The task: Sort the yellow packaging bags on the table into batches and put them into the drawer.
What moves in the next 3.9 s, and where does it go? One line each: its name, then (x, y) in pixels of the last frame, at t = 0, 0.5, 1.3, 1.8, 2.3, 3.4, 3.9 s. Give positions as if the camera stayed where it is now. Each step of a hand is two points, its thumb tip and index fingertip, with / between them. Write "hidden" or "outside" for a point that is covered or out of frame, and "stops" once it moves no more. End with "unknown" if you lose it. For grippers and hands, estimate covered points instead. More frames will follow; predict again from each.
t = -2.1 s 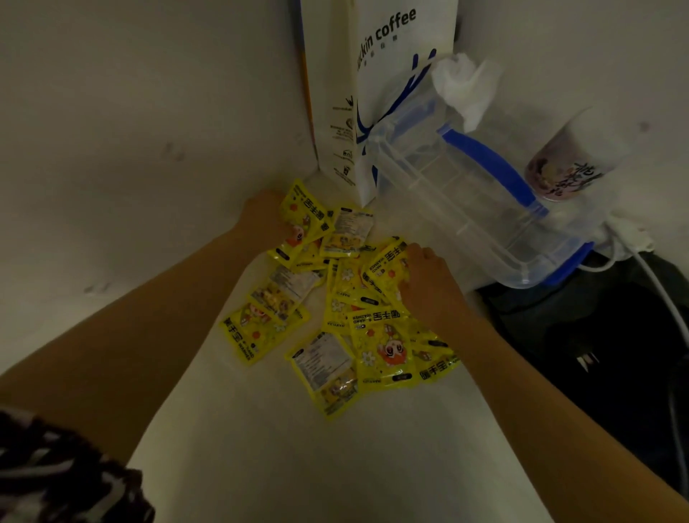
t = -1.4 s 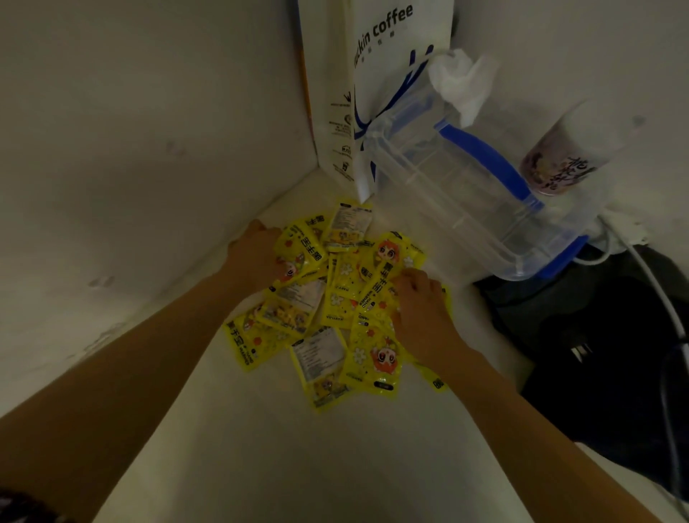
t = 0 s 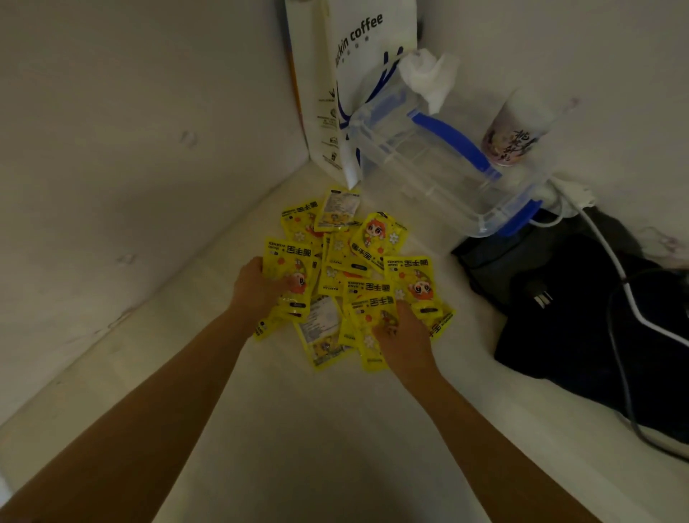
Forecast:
bunch of yellow packets: (287, 279) (297, 277) (266, 310) (256, 398) (251, 508) outside outside
bunch of yellow packets: (377, 324) (369, 314) (388, 328) (384, 404) outside outside outside
left hand: (301, 277)/(284, 270) (305, 271)/(286, 270) (280, 306)/(267, 301) (266, 397)/(260, 383) (261, 509)/(259, 487) outside outside
right hand: (378, 320)/(381, 316) (367, 308)/(381, 302) (388, 321)/(405, 298) (388, 394)/(401, 384) outside outside outside

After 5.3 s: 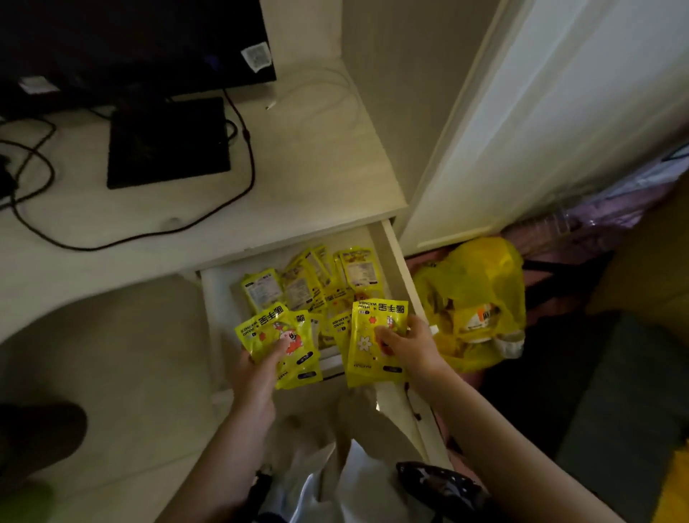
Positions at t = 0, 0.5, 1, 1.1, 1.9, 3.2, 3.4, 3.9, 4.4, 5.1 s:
bunch of yellow packets: (281, 344) (265, 323) (257, 327) (260, 327) (265, 331) (256, 342) (256, 342) hidden hidden hidden
bunch of yellow packets: (375, 341) (354, 301) (319, 312) (317, 315) (326, 319) (326, 319) (326, 319) hidden hidden hidden
left hand: (290, 336)/(279, 337) (274, 316)/(266, 319) (263, 321)/(255, 321) (265, 320)/(259, 323) (259, 345)/(252, 348) outside outside outside outside outside
right hand: (376, 326)/(385, 320) (353, 290)/(359, 286) (321, 304)/(328, 301) (319, 307)/(328, 302) (349, 309)/(345, 305) (173, 451)/(170, 439) (96, 505)/(97, 486) outside outside outside

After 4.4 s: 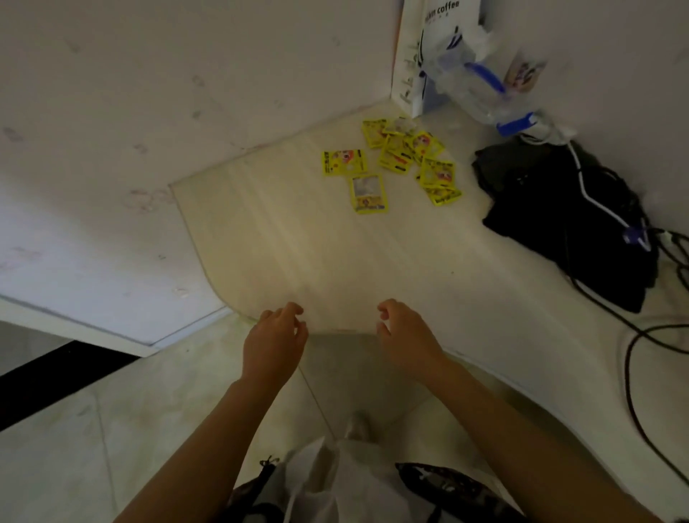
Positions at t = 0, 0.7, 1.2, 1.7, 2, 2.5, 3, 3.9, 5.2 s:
bunch of yellow packets: (344, 162) (344, 162) (344, 162) (347, 162) (342, 164) (344, 166) (401, 133) (399, 150) (376, 173)
bunch of yellow packets: (368, 193) (368, 193) (368, 193) (365, 193) (365, 198) (390, 193) (444, 170) (433, 178) (438, 191)
left hand: (304, 317)/(301, 307) (306, 199)/(307, 197) (334, 159)/(335, 153) (345, 161)/(346, 144) (341, 164)/(337, 147) (345, 164)/(339, 158) (405, 131)/(397, 129) (417, 139)/(407, 139) (377, 171)/(376, 163)
right hand: (381, 317)/(379, 303) (377, 210)/(381, 205) (373, 181)/(388, 179) (361, 186)/(383, 178) (361, 192)/(382, 184) (386, 188)/(397, 186) (443, 162)/(455, 161) (434, 170)/(445, 172) (439, 188)/(446, 184)

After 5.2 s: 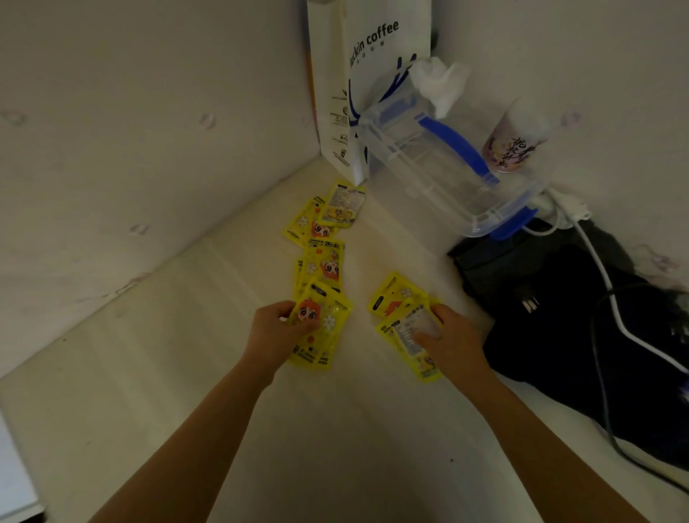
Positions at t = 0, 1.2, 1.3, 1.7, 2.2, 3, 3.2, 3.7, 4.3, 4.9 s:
bunch of yellow packets: (318, 324) (330, 283) (330, 285) (326, 291) (313, 307) (340, 459) outside outside outside outside
bunch of yellow packets: (412, 329) (396, 306) (397, 309) (402, 314) (411, 324) outside outside outside outside outside
left hand: (318, 323)/(315, 314) (326, 272)/(317, 276) (327, 275)/(318, 280) (324, 284)/(317, 290) (314, 302)/(310, 306) (340, 471)/(339, 470) outside outside outside outside
right hand: (414, 331)/(421, 314) (401, 294)/(415, 283) (403, 297)/(418, 285) (407, 306)/(419, 295) (420, 314)/(428, 310) outside outside outside outside outside

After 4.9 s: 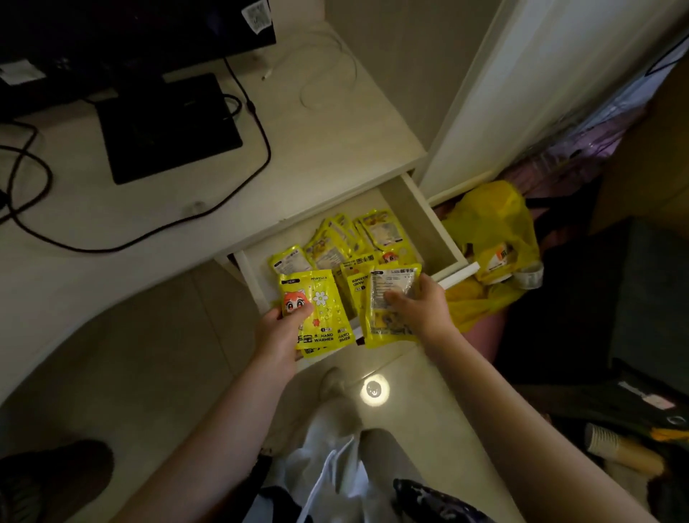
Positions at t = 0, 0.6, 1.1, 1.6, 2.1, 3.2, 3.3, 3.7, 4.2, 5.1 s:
bunch of yellow packets: (315, 312) (304, 283) (289, 267) (288, 259) (290, 262) (290, 262) hidden hidden hidden hidden
bunch of yellow packets: (386, 302) (386, 243) (368, 228) (374, 229) (380, 225) hidden hidden hidden hidden hidden
left hand: (314, 305)/(305, 305) (307, 272)/(301, 275) (292, 259)/(291, 259) (297, 270)/(298, 269) (310, 298)/(299, 291) outside outside outside outside outside
right hand: (389, 292)/(398, 284) (384, 236)/(389, 229) (368, 228)/(370, 220) (390, 229)/(389, 228) (385, 251)/(377, 244) outside outside outside outside outside

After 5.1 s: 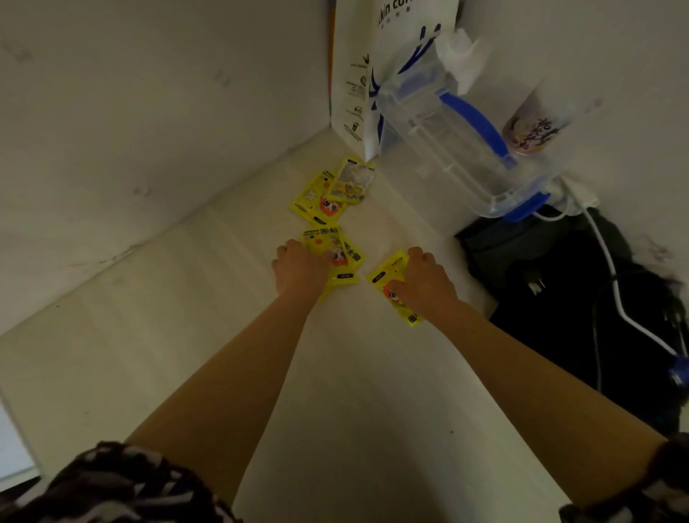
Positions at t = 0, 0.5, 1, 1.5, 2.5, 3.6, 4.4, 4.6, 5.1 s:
bunch of yellow packets: (332, 257) (329, 267) (325, 268) (326, 276) (307, 270) (265, 241) (299, 381) (291, 423) outside
bunch of yellow packets: (399, 287) (398, 290) (388, 228) (345, 192) (370, 205) (335, 211) (392, 367) (387, 434) outside
left hand: (332, 249)/(299, 249) (331, 266)/(308, 252) (308, 266)/(310, 250) (311, 269)/(317, 249) (298, 273)/(296, 257) (264, 235)/(247, 227) (304, 380)/(288, 369) (296, 426)/(278, 402) outside/(282, 518)
right hand: (390, 285)/(410, 260) (397, 285)/(409, 267) (380, 230)/(391, 213) (351, 191)/(345, 172) (366, 207)/(360, 183) (334, 214)/(345, 204) (391, 366)/(397, 347) (390, 436)/(396, 416) outside

